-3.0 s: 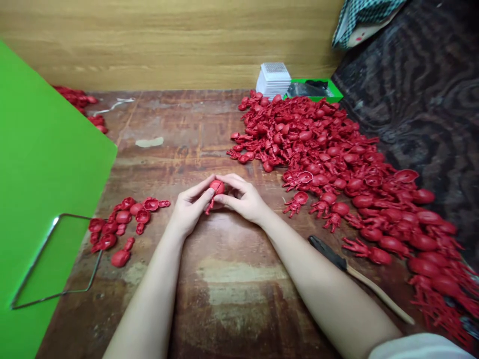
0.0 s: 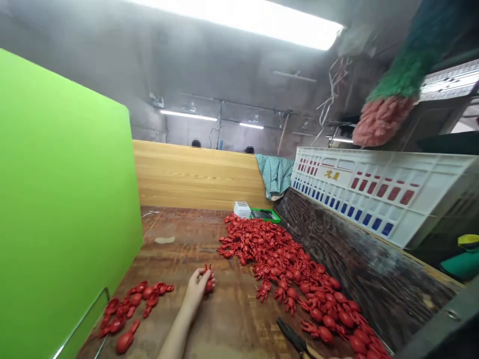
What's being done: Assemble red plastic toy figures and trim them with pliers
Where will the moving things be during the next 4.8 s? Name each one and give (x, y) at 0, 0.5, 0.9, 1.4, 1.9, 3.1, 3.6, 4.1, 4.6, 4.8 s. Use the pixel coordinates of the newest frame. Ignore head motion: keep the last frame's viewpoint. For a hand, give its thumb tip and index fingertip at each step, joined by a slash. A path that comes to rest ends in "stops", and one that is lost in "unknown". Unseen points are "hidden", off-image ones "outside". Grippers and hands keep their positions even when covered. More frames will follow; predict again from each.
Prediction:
red plastic toy figure: (207, 278) (212, 311) outside outside outside outside outside outside outside outside
pliers with tan handles: (301, 345) outside outside outside outside outside outside hidden hidden hidden

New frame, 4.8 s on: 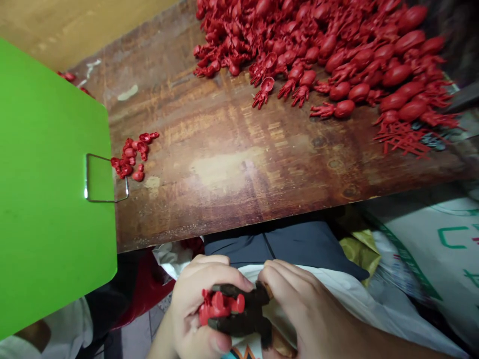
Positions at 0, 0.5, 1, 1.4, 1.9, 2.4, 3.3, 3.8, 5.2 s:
red plastic toy figure: (219, 306) (239, 303) (223, 318) outside outside (210, 356) (229, 328) (236, 335) (258, 347)
pliers with tan handles: (257, 314) (292, 317) (332, 307) (337, 349) (299, 335) (288, 318) (296, 320) (288, 319) (302, 330)
left hand: (226, 354)/(254, 294) (277, 358)/(260, 255) outside/(239, 311) outside/(249, 332) outside/(226, 327) outside/(248, 297) outside/(262, 277) outside/(273, 293) outside/(290, 326)
right hand: (267, 327)/(268, 308) (273, 306)/(278, 293) (294, 305)/(307, 284) (326, 328)/(341, 328) (281, 316)/(295, 303) (269, 309)/(292, 307) outside/(277, 304) (293, 314)/(285, 308) (283, 346)/(276, 314)

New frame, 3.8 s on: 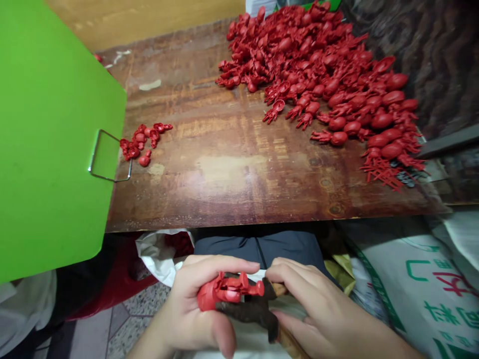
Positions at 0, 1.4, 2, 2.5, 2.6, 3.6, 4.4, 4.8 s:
red plastic toy figure: (227, 290) (242, 306) (232, 298) (234, 282) (233, 278) (208, 255) (198, 266) (213, 270)
pliers with tan handles: (266, 308) (279, 314) (265, 318) (256, 305) (255, 302) (281, 293) (239, 284) (242, 269)
left hand: outside/(261, 267) (286, 354)/(272, 295) (227, 355)/(265, 257) (256, 335)/(264, 274) (248, 309)/(258, 269) (202, 261)/(220, 240) (175, 282)/(221, 248) (207, 292)/(229, 245)
right hand: (271, 306)/(265, 296) (260, 324)/(256, 301) (265, 309)/(264, 298) (240, 353)/(245, 284) (243, 336)/(247, 289) (256, 331)/(277, 277) (254, 302)/(246, 263) (240, 274)/(244, 232)

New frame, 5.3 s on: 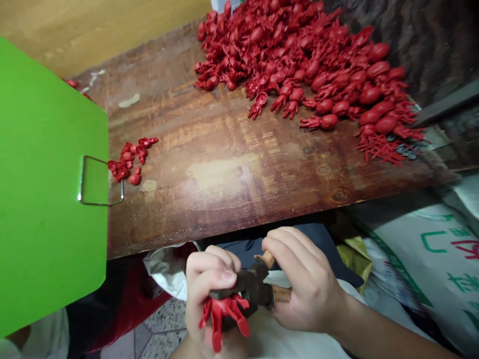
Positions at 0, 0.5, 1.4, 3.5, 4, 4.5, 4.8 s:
red plastic toy figure: (223, 312) (215, 316) (219, 266) hidden hidden hidden hidden
pliers with tan handles: (263, 283) (264, 301) (271, 284) (278, 237) (277, 162) (291, 159) (291, 159)
red toy half shell without limbs: (135, 177) (135, 177) (135, 177) (135, 177) (135, 177) (140, 182) (146, 183)
red toy half with limbs: (258, 104) (258, 104) (258, 104) (258, 104) (258, 104) (233, 77) (216, 81)
left hand: (221, 336)/(239, 279) (165, 327)/(217, 264) (183, 275)/(222, 231) unknown
right hand: (258, 279)/(259, 257) (275, 284)/(273, 288) (268, 287)/(269, 277) (274, 261)/(274, 249) (276, 171)/(282, 158) (236, 105)/(246, 98) (221, 121)/(224, 110)

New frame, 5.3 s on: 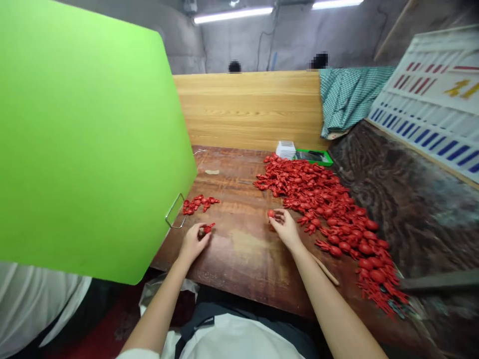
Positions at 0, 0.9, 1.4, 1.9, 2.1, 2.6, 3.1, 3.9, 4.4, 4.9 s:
red toy half shell without limbs: (207, 229) (216, 247) (214, 236) (211, 235) (216, 240) (223, 259) (222, 267) (251, 267) (267, 277) (269, 259)
red toy half with limbs: (275, 214) (247, 235) (261, 217) (258, 220) (251, 234) (238, 293) (218, 345) (267, 320) (294, 340) (287, 311)
left hand: (212, 233)/(209, 228) (233, 238)/(221, 223) (242, 223)/(229, 214) (236, 228)/(224, 215) (239, 237)/(228, 223) (229, 284)/(223, 260) (219, 321)/(209, 288) (251, 313)/(252, 284) (264, 327)/(274, 309) (279, 310)/(272, 280)
right hand: (266, 212)/(268, 210) (248, 227)/(232, 221) (261, 211)/(248, 207) (259, 218)/(246, 210) (251, 235)/(242, 224) (238, 295)/(236, 277) (222, 342)/(223, 319) outside/(247, 291) outside/(264, 303) (345, 292)/(263, 265)

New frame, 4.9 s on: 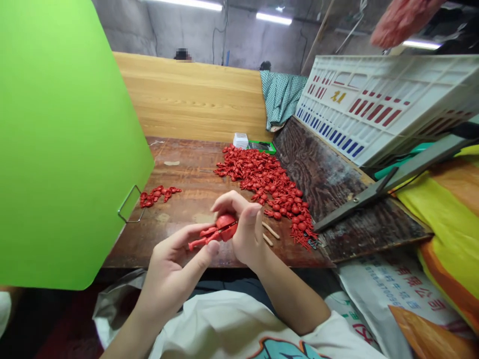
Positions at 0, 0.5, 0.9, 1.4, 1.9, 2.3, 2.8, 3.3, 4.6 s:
red toy half shell without limbs: (222, 224) (208, 231) (195, 222) (199, 219) (202, 218) (201, 218) (206, 220) (227, 215) (230, 224)
red toy half with limbs: (222, 234) (214, 234) (204, 224) (214, 221) (213, 222) (209, 222) (211, 222) (231, 217) (238, 230)
left hand: (219, 239)/(217, 228) (199, 229)/(203, 230) (201, 228)/(195, 214) (197, 220)/(193, 210) (206, 225)/(200, 211) (207, 224)/(202, 212) (210, 232)/(213, 221) (228, 226)/(230, 231) (241, 235)/(242, 239)
right hand: (251, 206)/(210, 217) (205, 242)/(193, 214) (204, 220)/(201, 209) (214, 205)/(210, 201) (210, 208)/(207, 204) (208, 216)/(207, 207) (210, 221)/(199, 213) (234, 188)/(219, 217) (255, 176)/(223, 225)

